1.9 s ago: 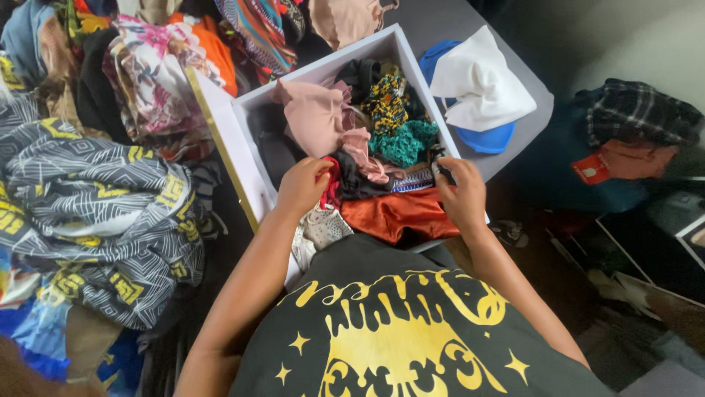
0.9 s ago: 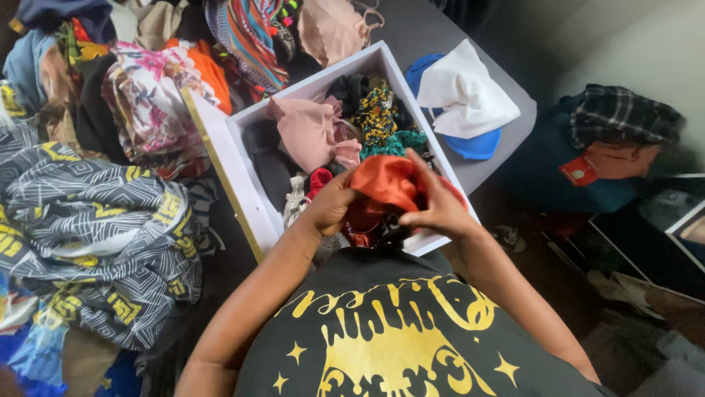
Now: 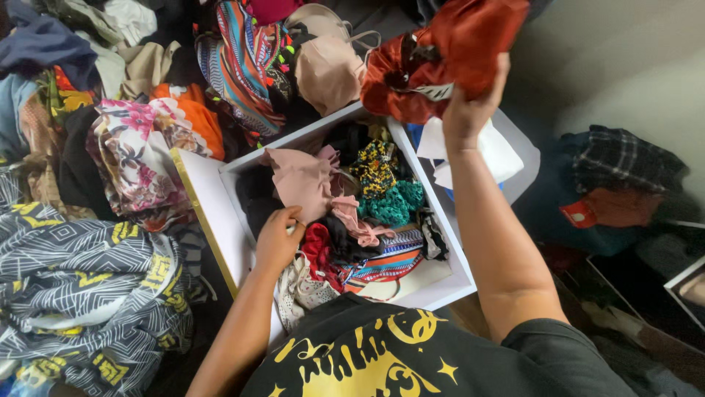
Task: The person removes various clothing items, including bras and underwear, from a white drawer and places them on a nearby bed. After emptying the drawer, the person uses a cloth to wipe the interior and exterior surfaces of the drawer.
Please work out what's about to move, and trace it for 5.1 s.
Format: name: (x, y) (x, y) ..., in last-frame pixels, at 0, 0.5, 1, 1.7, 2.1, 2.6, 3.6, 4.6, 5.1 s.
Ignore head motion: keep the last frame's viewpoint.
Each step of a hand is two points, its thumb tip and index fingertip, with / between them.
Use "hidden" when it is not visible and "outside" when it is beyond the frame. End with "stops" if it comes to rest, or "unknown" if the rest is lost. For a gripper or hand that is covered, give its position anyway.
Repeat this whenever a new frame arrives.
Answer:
rust-orange satin garment: (446, 61) (394, 82) (410, 93) stops
multicolor striped bikini top: (386, 258) (386, 258) (386, 258) (386, 258) (384, 275) (403, 280) (459, 275) (545, 275) (593, 285)
multicolor striped bikini bottom: hidden hidden hidden hidden hidden hidden (349, 285) (335, 216) (234, 182)
left hand: (304, 223)/(299, 208) (314, 234)/(313, 219) (317, 233)/(318, 221) (325, 268)/(330, 260) (331, 270)/(336, 264) (336, 272)/(342, 265) (339, 265)/(344, 244) (266, 195)/(272, 186) (128, 171)/(162, 141)
right hand: (454, 82)/(488, 49) (382, 129)/(385, 109) (443, 186)/(442, 173) (414, 263)/(408, 245) (409, 251)/(420, 239) (444, 254)/(441, 250) (524, 241)/(511, 231) (600, 275)/(603, 259) (611, 274)/(620, 263)

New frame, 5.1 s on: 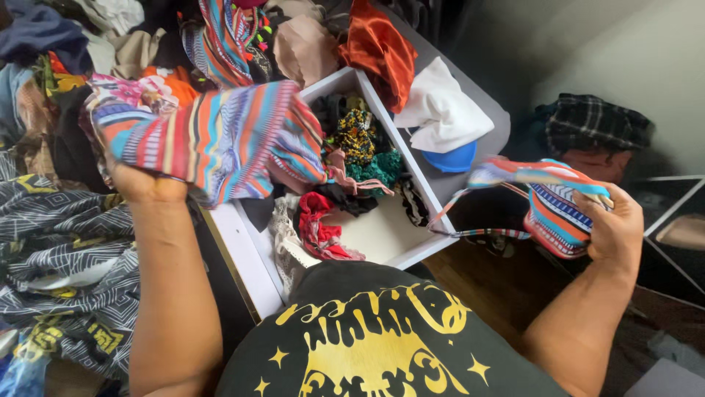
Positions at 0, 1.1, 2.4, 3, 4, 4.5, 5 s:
multicolor striped bikini top: (556, 207) (406, 85) stops
multicolor striped bikini bottom: (209, 138) (316, 144) (463, 100) (449, 105) stops
sunflower print garment: (354, 133) (354, 133) (354, 133) (354, 133) (331, 197) (380, 162) (392, 190)
left hand: (106, 124)/(137, 96) (281, 172)/(312, 163) (293, 173)/(297, 165) (293, 210)/(287, 197) (326, 215)/(324, 185) (332, 206)/(329, 198) (374, 183)/(384, 171)
right hand: (569, 192)/(576, 181) (360, 231)/(360, 151) (473, 99)/(475, 85) (425, 133)/(436, 104) (342, 215)/(348, 197) (431, 157)/(443, 143) (420, 183)/(443, 152)

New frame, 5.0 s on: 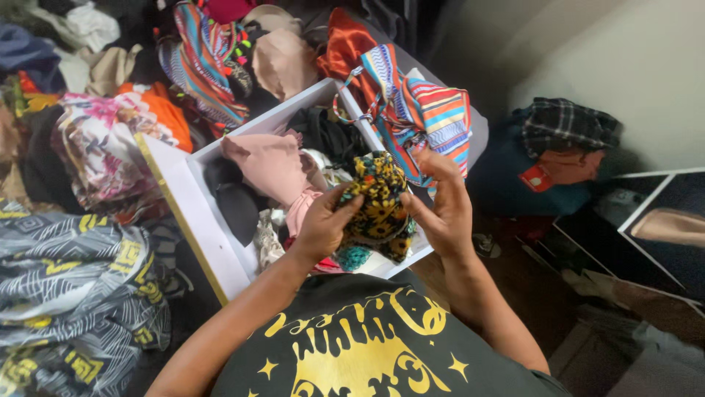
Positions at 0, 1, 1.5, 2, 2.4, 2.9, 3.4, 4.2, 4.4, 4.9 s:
white drawer: (297, 198) (303, 199) (293, 223) (289, 247) stops
sunflower print garment: (378, 204) (440, 128) stops
black garment with patterned trim: (328, 135) (328, 135) (328, 135) (328, 135) (328, 135) (337, 228) (364, 186) (366, 93) (339, 123) (339, 123)
white string bikini top: (325, 168) (325, 168) (325, 168) (325, 168) (325, 168) (325, 168) (325, 168) (325, 168) (325, 168) (319, 202)
left hand: (359, 198)/(368, 185) (218, 216)/(206, 193) (215, 277)/(175, 251) (255, 327)/(255, 312) (272, 314)/(275, 305) (304, 309)/(277, 281) (332, 211)/(323, 193) (275, 276)/(269, 260) (270, 276)/(262, 258) (278, 271)/(268, 254)
right hand: (403, 197)/(423, 167) (396, 189)/(398, 171) (419, 236)/(420, 210) (409, 250)/(408, 226) (384, 250)/(374, 236) (371, 289)/(379, 270) (405, 217)/(400, 168) (387, 103)/(383, 82) (383, 155)/(380, 143) (335, 222)/(327, 202)

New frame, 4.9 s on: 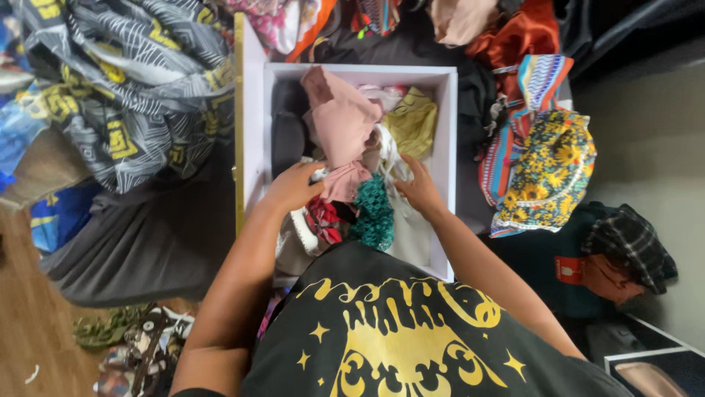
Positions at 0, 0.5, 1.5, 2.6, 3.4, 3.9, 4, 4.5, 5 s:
white string bikini top: (391, 154) (391, 157) (509, 129) (521, 121) stops
teal crochet garment: (373, 213) (373, 213) (373, 213) (409, 287) (489, 180) stops
white crochet bra: (297, 237) (297, 237) (297, 237) (297, 237) (297, 237) (295, 232) (295, 229) (414, 244) (377, 247)
left hand: (322, 186)/(321, 165) (323, 184)/(325, 163) (345, 200)/(347, 183) (390, 283)/(404, 258) (376, 286)/(367, 265) (337, 246)/(318, 229) (336, 245)/(316, 224) (420, 298)/(430, 266) (365, 252)/(366, 216)
right hand: (395, 181)/(400, 160) (409, 163)/(416, 159) (463, 215)/(466, 207) (442, 315)/(443, 284) (478, 216)/(494, 185) (443, 255)/(437, 236) (434, 265)/(426, 244) (410, 275)/(414, 235) (436, 263)/(426, 252)

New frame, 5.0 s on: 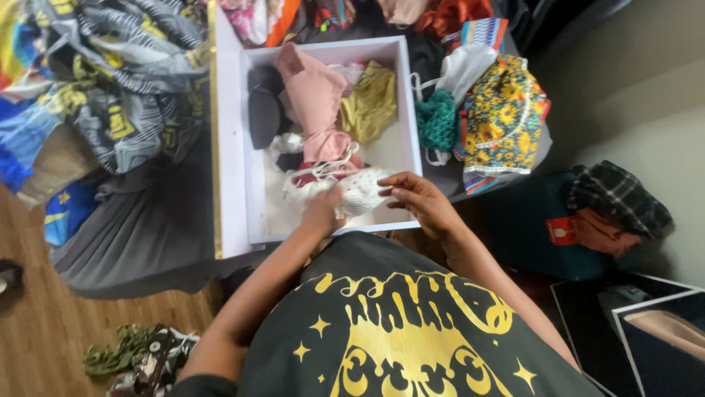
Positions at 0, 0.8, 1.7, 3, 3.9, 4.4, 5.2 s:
white crochet bra: (344, 192) (444, 151) (453, 136) (445, 124) stops
red underwear: (325, 174) (325, 174) (325, 174) (429, 158) (475, 89) stops
pink string bikini bottom: (329, 149) (329, 149) (329, 149) (329, 149) (329, 149) (329, 149) (363, 175)
left hand: (345, 219)/(341, 183) (357, 182)/(345, 158) (312, 215)/(308, 200) (323, 198)/(321, 188) (334, 214)/(333, 208) (334, 204)/(333, 197) (389, 205)/(389, 197)
right hand: (395, 193)/(386, 185) (461, 143)/(455, 132) (442, 160)/(445, 159) (474, 127)/(473, 119) (464, 128)/(460, 104) (466, 164)/(472, 136) (412, 215)/(421, 178)

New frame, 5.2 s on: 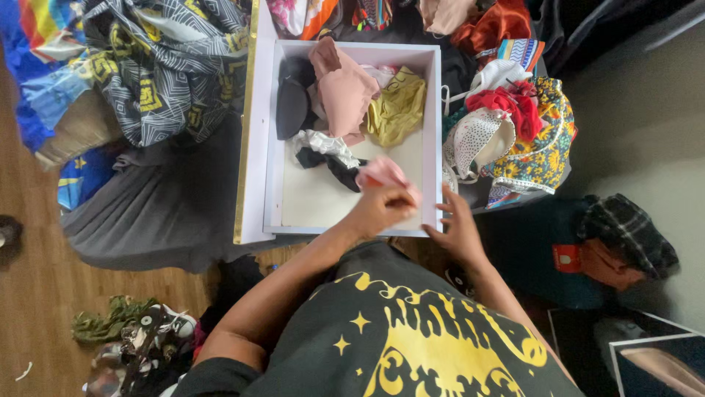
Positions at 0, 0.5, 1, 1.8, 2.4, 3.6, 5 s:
pink string bikini bottom: (386, 180) (489, 158) (463, 78) stops
black lace underwear: (339, 169) (339, 169) (339, 169) (342, 175) (317, 173) (517, 72) (507, 87)
white underwear: (326, 144) (326, 144) (326, 144) (326, 144) (326, 144) (318, 152) (535, 49)
left hand: (409, 214)/(410, 205) (341, 216)/(340, 205) (343, 219)/(341, 209) (320, 200)/(324, 186) (333, 194)/(339, 181) (346, 172)/(337, 159) (340, 119)/(341, 115)
right hand: (429, 226)/(443, 190) (516, 147)/(506, 144) (477, 154)/(490, 130) (387, 190)/(387, 182) (394, 167)/(389, 138) (488, 111)/(487, 105) (482, 123)/(502, 101)

